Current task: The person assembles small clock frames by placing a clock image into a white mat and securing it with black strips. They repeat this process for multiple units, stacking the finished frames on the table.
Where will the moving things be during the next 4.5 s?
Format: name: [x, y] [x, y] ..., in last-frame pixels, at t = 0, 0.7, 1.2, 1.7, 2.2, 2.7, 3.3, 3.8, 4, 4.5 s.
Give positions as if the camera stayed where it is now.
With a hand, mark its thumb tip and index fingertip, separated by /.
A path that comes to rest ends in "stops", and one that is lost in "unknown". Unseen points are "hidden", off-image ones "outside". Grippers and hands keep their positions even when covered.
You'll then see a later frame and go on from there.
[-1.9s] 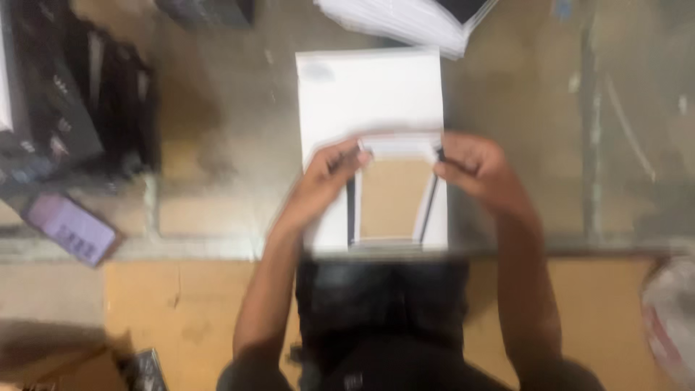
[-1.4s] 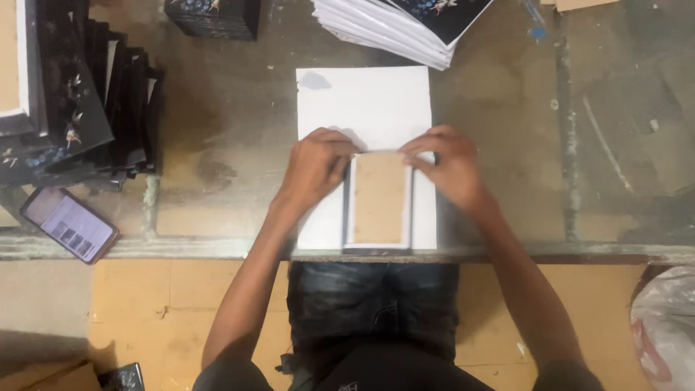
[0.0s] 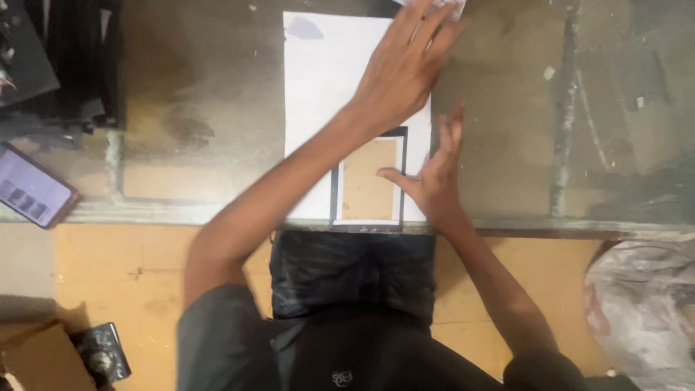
clock-print cardboard panel: [369, 180] [367, 176] [245, 127] outside outside stops
clock-print cardboard panel: outside outside outside outside outside [522, 68] [375, 182] [367, 137] stops
left hand: [426, 82]/[438, 55] [414, 90]/[414, 73] [171, 65]/[180, 20] [53, 44]/outside outside [434, 54]/[464, 42] [353, 177]/[382, 153] [340, 126]/[358, 97] [339, 139]/[358, 111] [303, 127]/[304, 108]
right hand: [382, 173]/[442, 118] [369, 189]/[448, 124] [410, 177]/[472, 144] [407, 176]/[450, 145] [423, 178]/[453, 157] [612, 93]/[570, 61] [427, 177]/[417, 149] [411, 115]/[401, 101] [396, 136]/[396, 115] [397, 161]/[449, 100]

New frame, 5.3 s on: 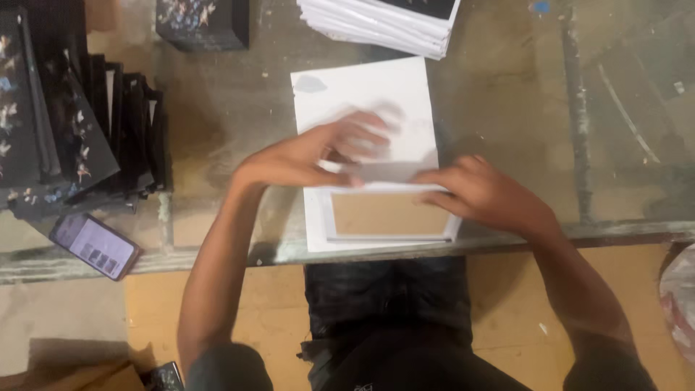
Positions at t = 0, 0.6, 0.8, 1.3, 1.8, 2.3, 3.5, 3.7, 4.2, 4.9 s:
clock-print cardboard panel: [389, 212] [385, 186] [381, 181] [387, 179] [381, 187] [376, 190] [368, 199] [368, 202] [372, 206] [366, 214]
left hand: [353, 181]/[375, 135] [351, 184]/[369, 159] [328, 182]/[334, 171] [365, 179]/[354, 186] [351, 132]/[372, 138] [351, 129]/[363, 143] [364, 187]/[370, 158] [342, 132]/[355, 116] [388, 114]/[414, 88] [392, 154]/[362, 153]
right hand: [428, 202]/[422, 181] [400, 187]/[392, 160] [400, 196]/[426, 143] [396, 200]/[450, 134] [442, 133]/[420, 134] [415, 139]/[411, 140] [386, 196]/[381, 146] [384, 200]/[375, 158] [383, 200]/[400, 153] [378, 252]/[404, 169]

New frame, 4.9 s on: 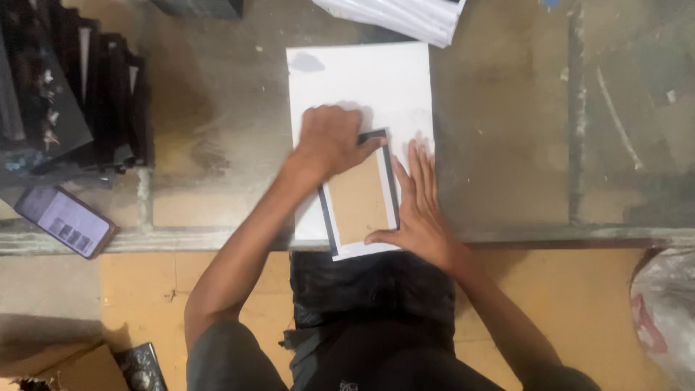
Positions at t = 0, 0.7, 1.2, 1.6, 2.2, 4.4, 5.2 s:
clock-print cardboard panel: [359, 195] [400, 158] [394, 162] [387, 170] [369, 188] hidden hidden
left hand: [389, 136]/[357, 134] [367, 161]/[377, 144] [352, 120]/[374, 131] [355, 128]/[361, 120] [361, 169]/[372, 145] outside [22, 252]/outside
right hand: [368, 236]/[400, 153] [435, 136]/[434, 116] [441, 125]/[432, 120] [417, 135]/[415, 116] [381, 182]/[379, 135] [423, 167]/[481, 133] [432, 166]/[482, 134]

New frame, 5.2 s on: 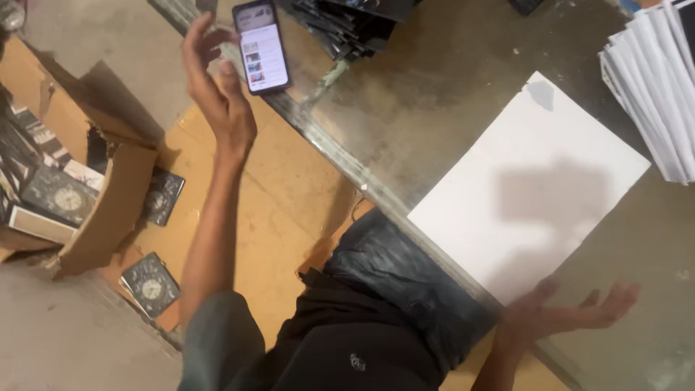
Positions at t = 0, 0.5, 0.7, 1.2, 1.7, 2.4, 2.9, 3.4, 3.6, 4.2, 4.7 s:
clock-print cardboard panel: hidden outside outside outside outside outside [528, 281] [519, 259] [494, 252] [490, 241] [493, 239]
left hand: [241, 59]/[216, 18] outside outside outside outside outside [655, 243]/[654, 223] [596, 182]/[574, 182] [520, 162]/[512, 175] [283, 144]/[299, 162] [300, 131]/[339, 132]
right hand: [555, 277]/[621, 294] [570, 282]/[629, 293] [578, 288]/[634, 299] [576, 285]/[622, 288] [584, 285]/[631, 290] [694, 304]/outside [552, 297]/[560, 290] [544, 265]/[549, 248] [535, 253]/[548, 238] [529, 238]/[531, 226] [529, 237]/[534, 233]

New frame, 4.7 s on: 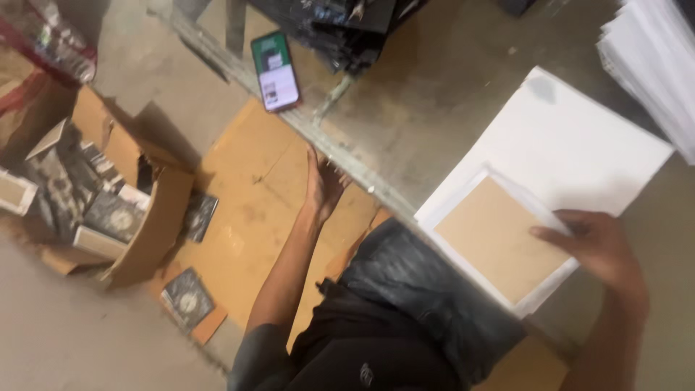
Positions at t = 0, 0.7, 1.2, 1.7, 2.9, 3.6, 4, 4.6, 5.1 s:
clock-print cardboard panel: [502, 239] [504, 235] [511, 248] [510, 236] [527, 225] [602, 234] [593, 234] [607, 232] [606, 236]
left hand: [306, 149]/[345, 147] [313, 173]/[324, 179] [484, 198]/[516, 127] [496, 213]/[540, 211] [542, 189]/[522, 182] [502, 170]/[510, 145] [492, 154]/[477, 168] [456, 132]/[450, 156] [459, 115]/[442, 150]
right hand: [538, 234]/[543, 230] [538, 231]/[544, 223] [548, 253]/[557, 231] [582, 248]/[590, 225] [491, 243]/[601, 210] [589, 273]/[598, 257] [585, 273]/[594, 256] [594, 273]/[606, 253] [595, 275]/[603, 259]

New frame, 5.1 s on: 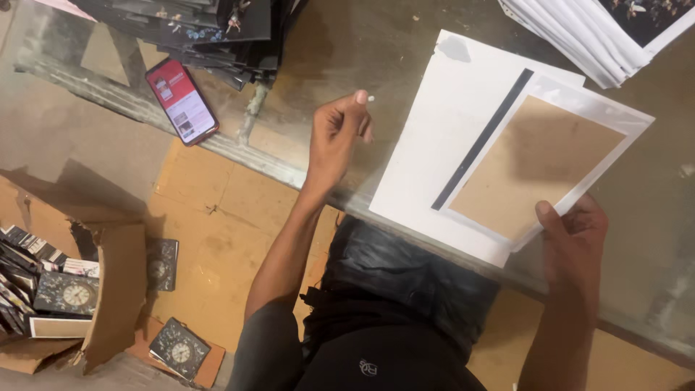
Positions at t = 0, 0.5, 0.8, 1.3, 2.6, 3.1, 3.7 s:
clock-print cardboard panel: [541, 165] [543, 165] [481, 216] [479, 207] [484, 163] [476, 160] [478, 157]
left hand: [365, 91]/[363, 130] [380, 125]/[370, 76] [467, 179]/[482, 86] [462, 181]/[510, 159] [456, 152]/[468, 141] [439, 165]/[421, 108] [434, 192]/[439, 170]
right hand: [541, 205]/[544, 188] [545, 208]/[548, 190] [528, 222]/[532, 213] [518, 204]/[519, 177] [482, 185]/[533, 144] [487, 187]/[540, 147] [487, 187]/[485, 153]

